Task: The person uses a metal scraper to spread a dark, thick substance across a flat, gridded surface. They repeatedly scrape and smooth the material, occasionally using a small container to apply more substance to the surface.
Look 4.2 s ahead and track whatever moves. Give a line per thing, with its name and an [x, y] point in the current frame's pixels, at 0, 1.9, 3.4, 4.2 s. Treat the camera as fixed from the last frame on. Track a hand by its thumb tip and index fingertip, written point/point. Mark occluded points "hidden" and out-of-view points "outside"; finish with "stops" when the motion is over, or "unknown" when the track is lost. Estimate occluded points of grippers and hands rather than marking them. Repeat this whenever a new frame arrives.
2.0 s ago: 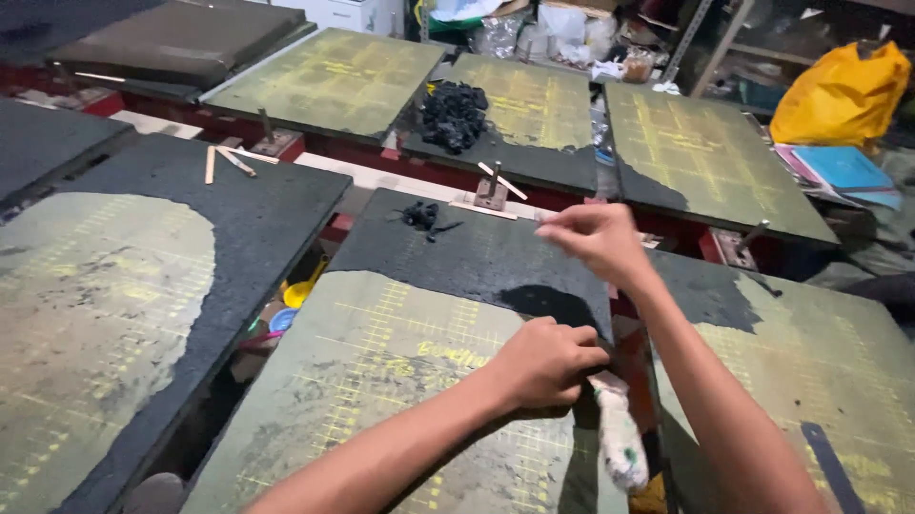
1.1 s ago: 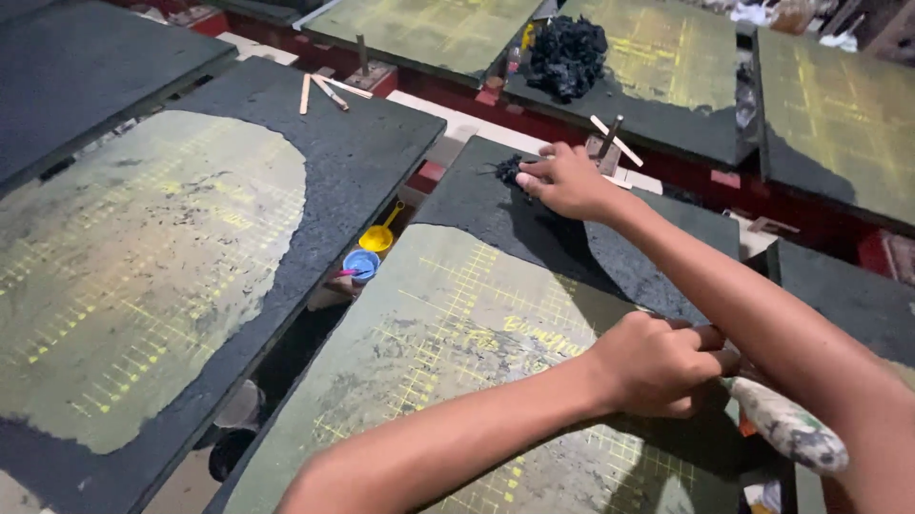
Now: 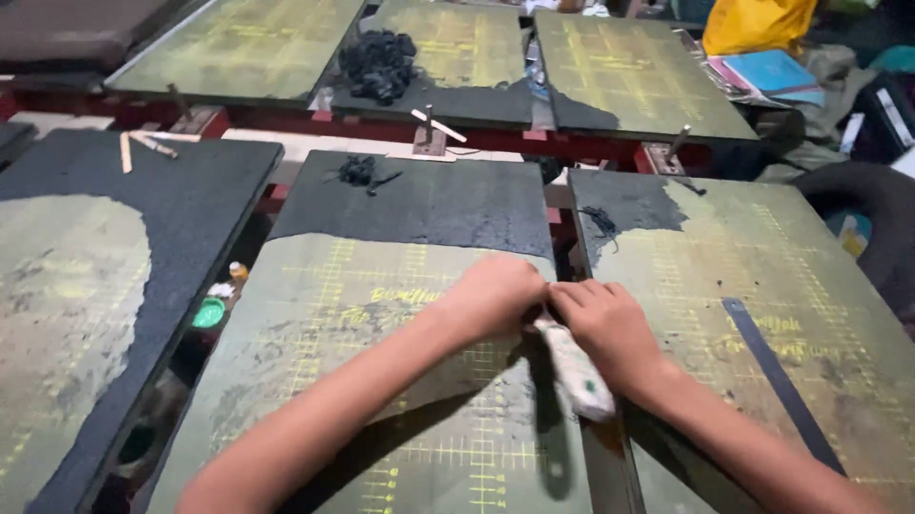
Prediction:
metal scraper with white wrapped handle: [560, 347] outside [229, 504] [291, 453]
left hand: [527, 320]/[527, 307] outside outside outside
right hand: [559, 308]/[553, 298] [409, 483]/[359, 496] outside/[217, 491] outside/[248, 453]

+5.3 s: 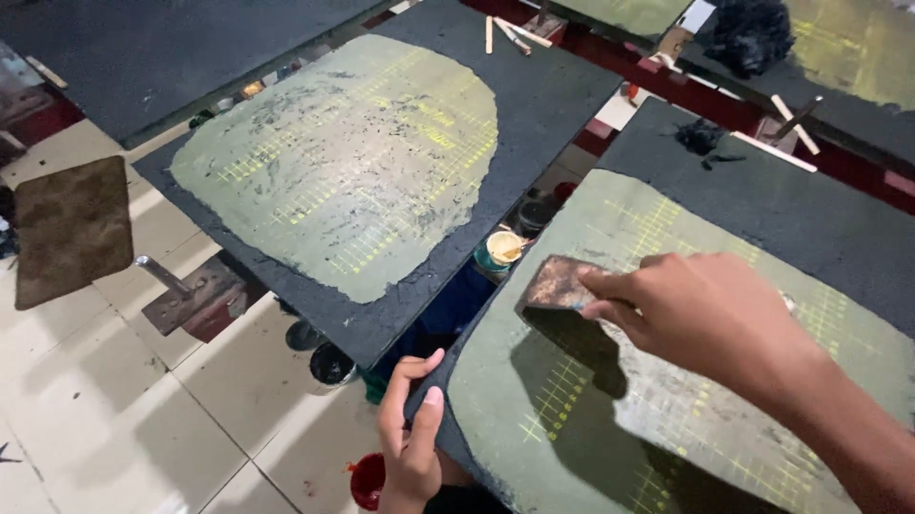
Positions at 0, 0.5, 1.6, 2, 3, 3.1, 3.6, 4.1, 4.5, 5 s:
metal scraper with white wrapped handle: [608, 293] [613, 295] [637, 277] [640, 271] [634, 264] stops
left hand: [431, 384]/[446, 360] [438, 384]/[451, 355] [537, 240]/[522, 236] [546, 248]/[513, 248] [541, 268]/[525, 245] [538, 265]/[527, 247] [533, 254]/[527, 247] [544, 222]/[517, 255] [530, 256]/[504, 246] [532, 253]/[510, 258]
right hand: [593, 310]/[589, 286] [591, 308]/[595, 303] [642, 283]/[602, 259] [647, 278]/[609, 258] [641, 268]/[613, 249] [640, 268]/[612, 250] [634, 271]/[608, 254] stops

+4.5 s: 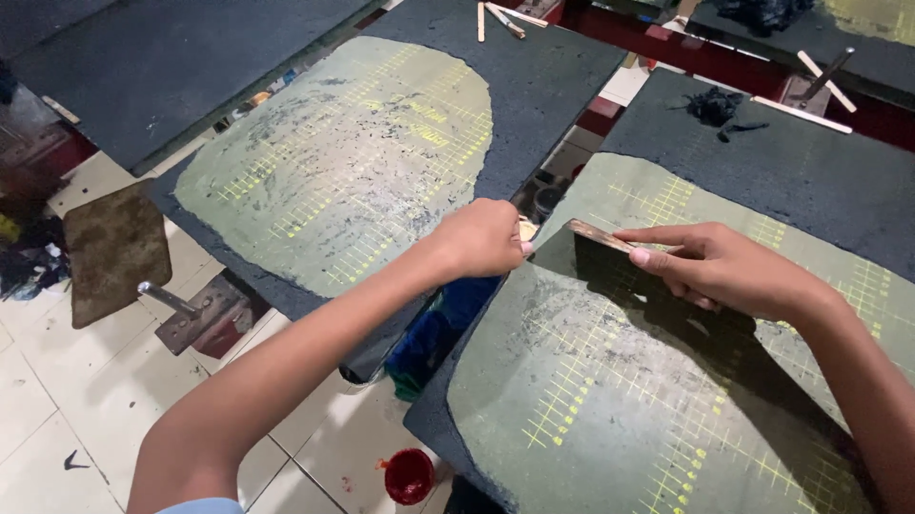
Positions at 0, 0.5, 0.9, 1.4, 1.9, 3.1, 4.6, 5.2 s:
left hand: [525, 249]/[495, 242] [528, 246]/[505, 253] [517, 250]/[500, 248] [542, 250]/[492, 258] [515, 253]/[508, 251] [509, 258]/[504, 255] [524, 289]/[502, 265] [486, 273]/[467, 278]

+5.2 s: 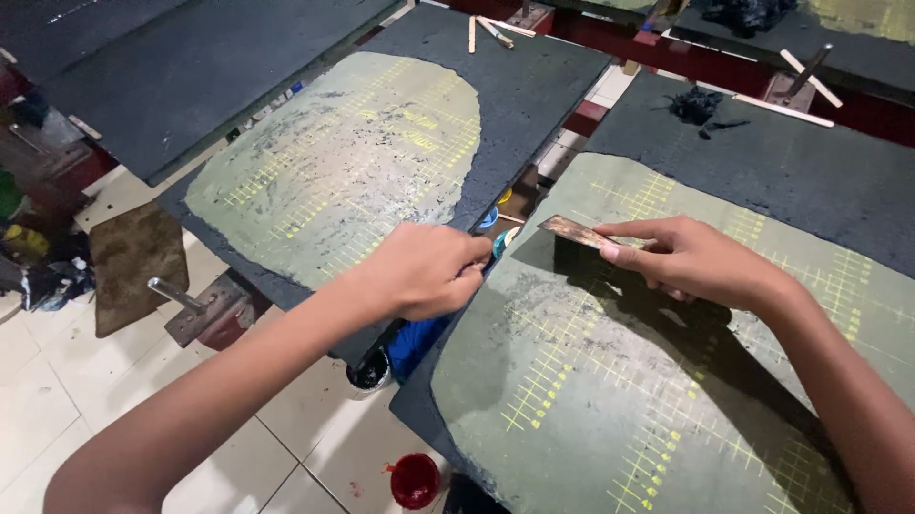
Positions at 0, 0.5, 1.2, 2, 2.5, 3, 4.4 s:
metal scraper with white wrapped handle: [612, 244] [611, 244] [608, 245] [607, 250] [578, 279] [527, 270] [558, 258]
left hand: [469, 267]/[452, 272] [497, 294]/[475, 267] [435, 324]/[429, 313] [430, 330]/[411, 343] [427, 231]/[403, 269] [492, 162]/[487, 158] [508, 175]/[486, 158]
right hand: [605, 251]/[586, 234] [602, 251]/[587, 234] [602, 253]/[587, 235] [594, 261]/[589, 232] [563, 306]/[561, 273] [512, 290]/[521, 281] [534, 285]/[540, 261]

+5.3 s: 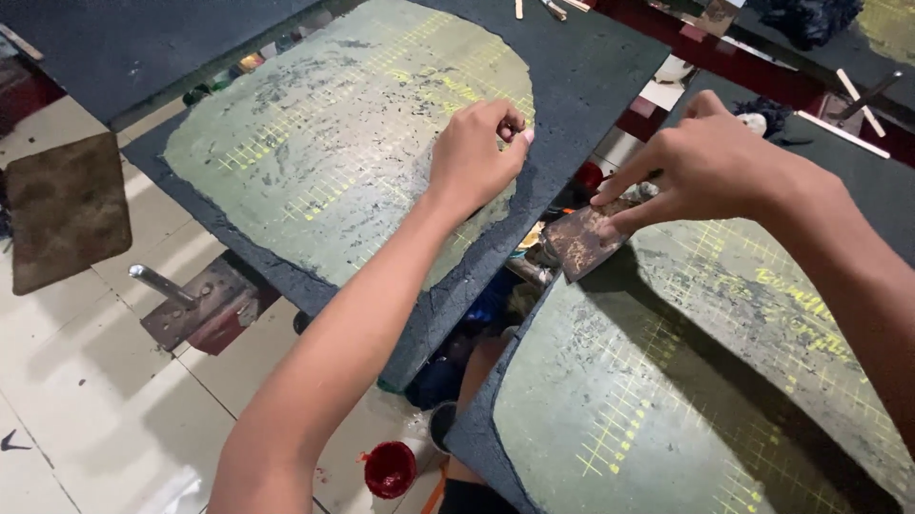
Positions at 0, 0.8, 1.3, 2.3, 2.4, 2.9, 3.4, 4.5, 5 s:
metal scraper with white wrapped handle: [632, 204] [619, 189] [622, 190] [789, 287] stops
left hand: [529, 134]/[521, 135] [517, 149]/[529, 118] [531, 144]/[537, 124] [566, 261]/[573, 238] [560, 265]/[566, 239] [546, 269]/[563, 241] [545, 249]/[569, 237] [552, 268]/[563, 244] [578, 249]/[564, 235]
right hand: [611, 237]/[605, 212] [610, 221]/[595, 191] [597, 223]/[600, 195] [775, 269]/[781, 275] [774, 272]/[781, 273] stops

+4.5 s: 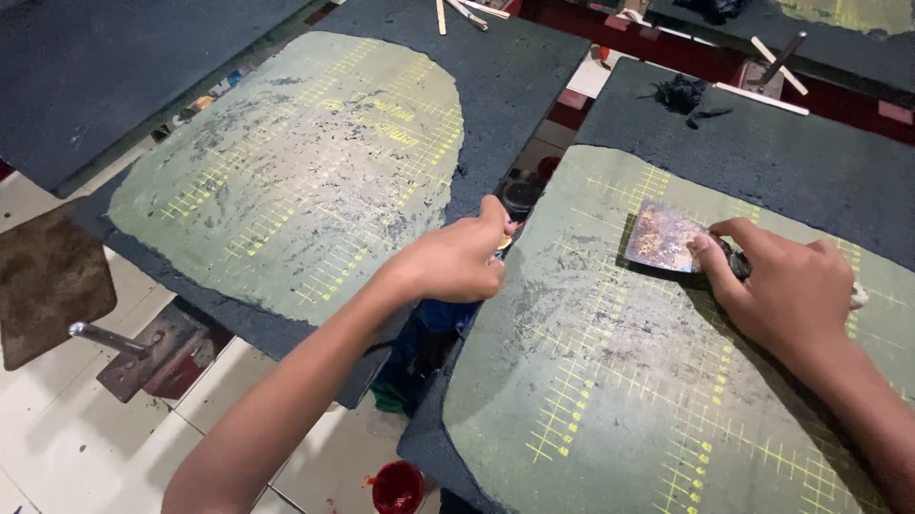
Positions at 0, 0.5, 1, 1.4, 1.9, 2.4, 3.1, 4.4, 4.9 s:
metal scraper with white wrapped handle: [719, 254] [722, 255] [716, 257] [717, 257] [718, 259] [718, 257] [720, 256] [646, 268] [580, 219]
left hand: [489, 267]/[499, 242] [506, 245]/[497, 233] [487, 264]/[463, 261] [487, 266]/[465, 260] [485, 253]/[471, 281] [520, 272]/[487, 245] [514, 268]/[491, 228] [484, 124]/[468, 158] [466, 134]/[467, 152]
right hand: [698, 241]/[713, 242] [697, 243]/[714, 241] [696, 243]/[713, 242] [697, 245]/[713, 243] [696, 244]/[712, 243] [695, 245]/[715, 242] [697, 243]/[714, 241] [609, 268]/[617, 229] [542, 240]/[571, 212]

